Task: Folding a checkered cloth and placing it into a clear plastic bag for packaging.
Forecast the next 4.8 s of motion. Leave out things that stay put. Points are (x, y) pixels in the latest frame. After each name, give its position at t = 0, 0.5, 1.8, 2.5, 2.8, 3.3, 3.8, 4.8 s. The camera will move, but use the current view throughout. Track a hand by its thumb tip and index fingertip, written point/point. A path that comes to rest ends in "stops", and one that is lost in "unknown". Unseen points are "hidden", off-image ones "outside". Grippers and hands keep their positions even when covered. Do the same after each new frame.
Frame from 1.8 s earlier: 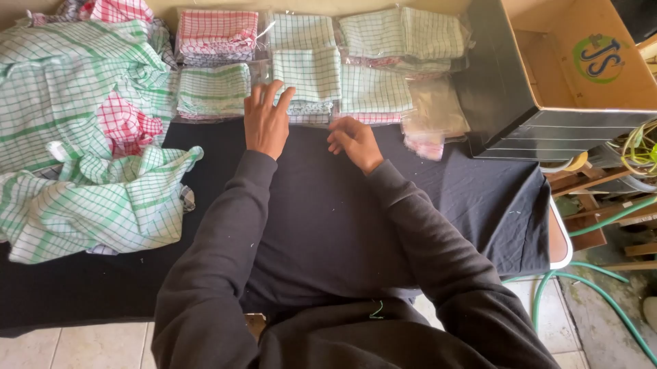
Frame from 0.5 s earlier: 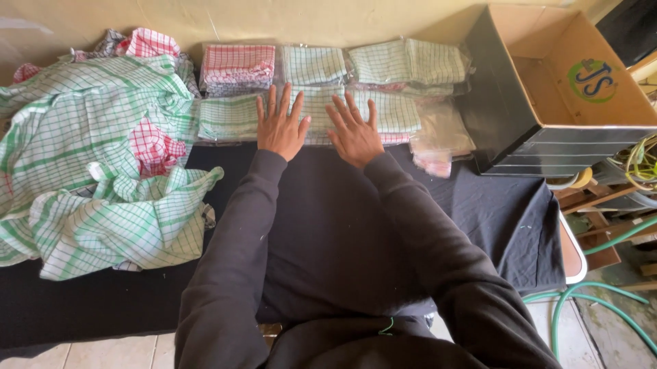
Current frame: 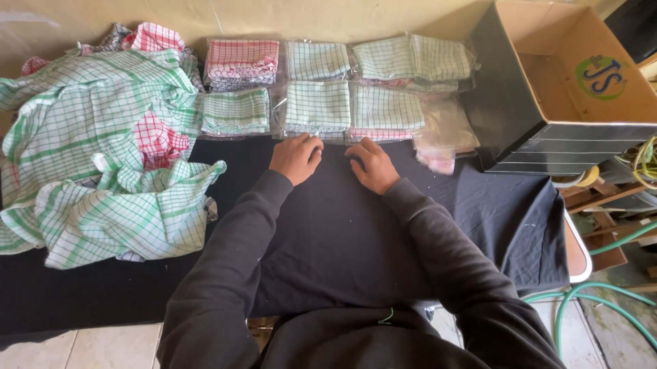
green and white checkered cloth: hidden hidden (239, 105) (286, 138) (331, 145) (326, 142) (295, 130) (345, 131)
left hand: (320, 152)/(318, 152) (278, 108)/(278, 110) (331, 73)/(328, 71) (377, 118)/(363, 122) (344, 81)/(330, 95) (301, 69)/(298, 78) (190, 40)/(196, 50) (203, 58)/(209, 68)
right hand: (352, 162)/(347, 153) (352, 162)/(346, 154) (355, 144)/(373, 114) (360, 153)/(365, 150) (377, 141)/(375, 131) (374, 170)/(366, 158) (395, 157)/(396, 163) (498, 106)/(482, 100)

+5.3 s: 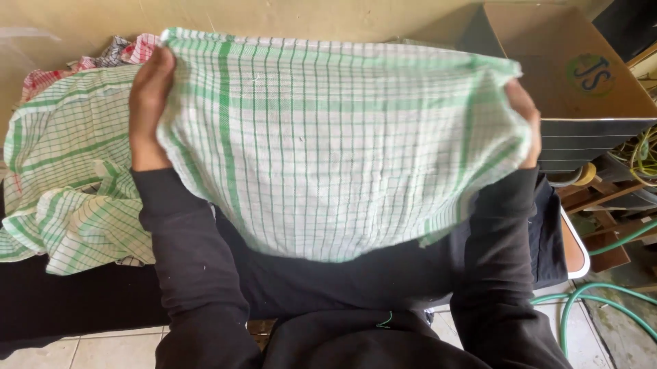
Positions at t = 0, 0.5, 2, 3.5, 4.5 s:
green and white checkered cloth: (339, 144) (329, 179) (323, 191) (328, 220) (328, 219)
left hand: (170, 54)/(184, 58) (216, 91)/(212, 93) (239, 212)/(220, 209) (236, 165)/(229, 146) (234, 182)/(229, 158)
right hand: (482, 88)/(471, 78) (430, 94)/(429, 98) (411, 225)/(417, 203) (414, 160)/(418, 139) (417, 174)/(419, 152)

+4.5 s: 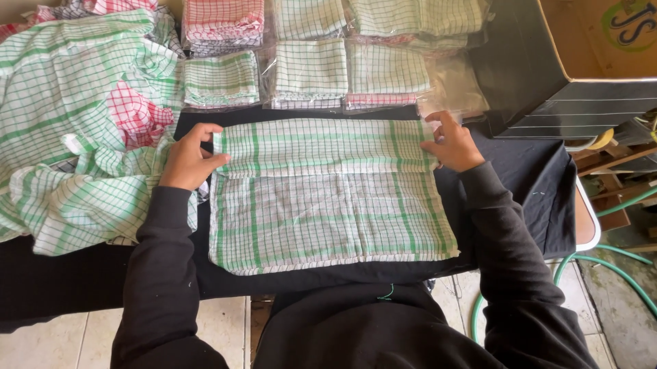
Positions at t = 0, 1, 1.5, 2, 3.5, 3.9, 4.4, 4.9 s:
green and white checkered cloth: (328, 195) (327, 195) (330, 194) (328, 195) (322, 186) (322, 185) (324, 149) (323, 151)
left hand: (226, 157)/(219, 130) (216, 172)/(215, 145) (293, 153)/(290, 130) (242, 143)/(228, 129) (235, 278)/(236, 251) (230, 257)/(220, 263) (220, 121)/(226, 114) (226, 144)/(225, 135)
right hand: (425, 144)/(429, 120) (432, 171)/(426, 146) (365, 159)/(356, 132) (400, 136)/(401, 118) (437, 239)/(425, 217) (444, 238)/(444, 238) (438, 112)/(438, 107) (416, 125)/(417, 121)

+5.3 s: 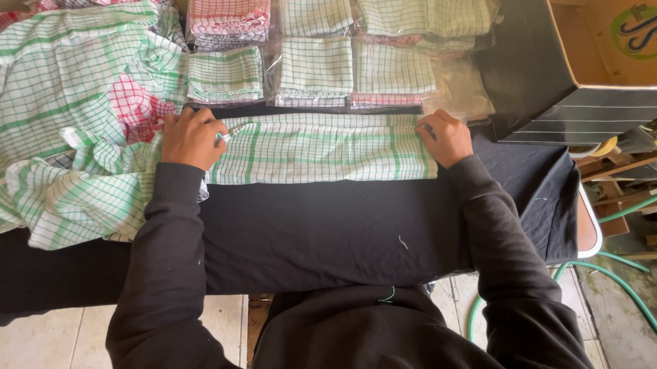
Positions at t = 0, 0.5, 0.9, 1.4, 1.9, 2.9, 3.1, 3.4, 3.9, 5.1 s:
green and white checkered cloth: (323, 149) (325, 148) (325, 148) (322, 145) (321, 147) (317, 144) (318, 145) (320, 148) (324, 146) (342, 145)
left hand: (220, 141)/(220, 135) (230, 134)/(223, 130) (224, 121)/(221, 122) (213, 115)/(219, 114) (214, 120)/(214, 121) (275, 115)/(270, 116) (282, 116)/(283, 110) (308, 152)/(303, 128) (262, 139)/(245, 116) (321, 88)/(310, 60)
right hand: (419, 130)/(419, 127) (421, 130)/(420, 126) (423, 115)/(424, 114) (417, 117)/(419, 116) (417, 116)/(418, 115) (361, 112)/(364, 110) (355, 121)/(352, 113) (345, 155)/(340, 126) (397, 146)/(401, 116) (335, 126)/(317, 110)

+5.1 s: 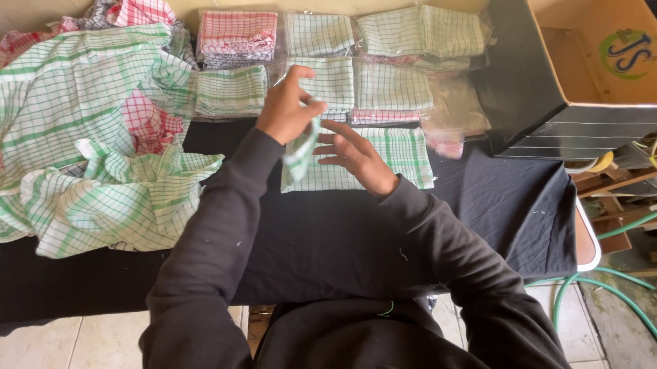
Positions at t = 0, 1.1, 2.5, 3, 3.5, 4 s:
green and white checkered cloth: (344, 157) (371, 145) (379, 159) (379, 160) (377, 159) (374, 157)
left hand: (324, 104)/(314, 78) (330, 181)/(340, 148) (351, 128)/(349, 118) (367, 141)/(363, 132) (348, 141)/(342, 126) (325, 129)/(329, 125)
right hand: (337, 138)/(320, 123) (407, 117)/(411, 115) (418, 136)/(419, 138) (417, 132)/(416, 130) (417, 140)/(423, 137) (411, 143)/(421, 140)

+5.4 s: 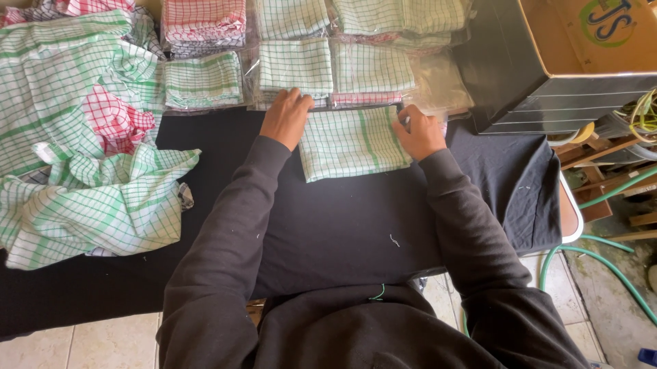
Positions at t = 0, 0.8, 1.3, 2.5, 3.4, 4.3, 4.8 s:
green and white checkered cloth: (354, 142) (351, 143) (348, 144) (371, 138) stops
left hand: (303, 115)/(307, 110) (342, 148)/(329, 118) (313, 125)/(297, 118) (378, 115)/(372, 96) (365, 165)/(371, 151) (372, 177)/(382, 164) (372, 179)/(386, 170)
right hand: (394, 124)/(400, 119) (365, 140)/(371, 114) (333, 168)/(326, 136) (376, 125)/(372, 119) (391, 134)/(400, 128) (362, 146)/(354, 120) (362, 140)/(351, 118)

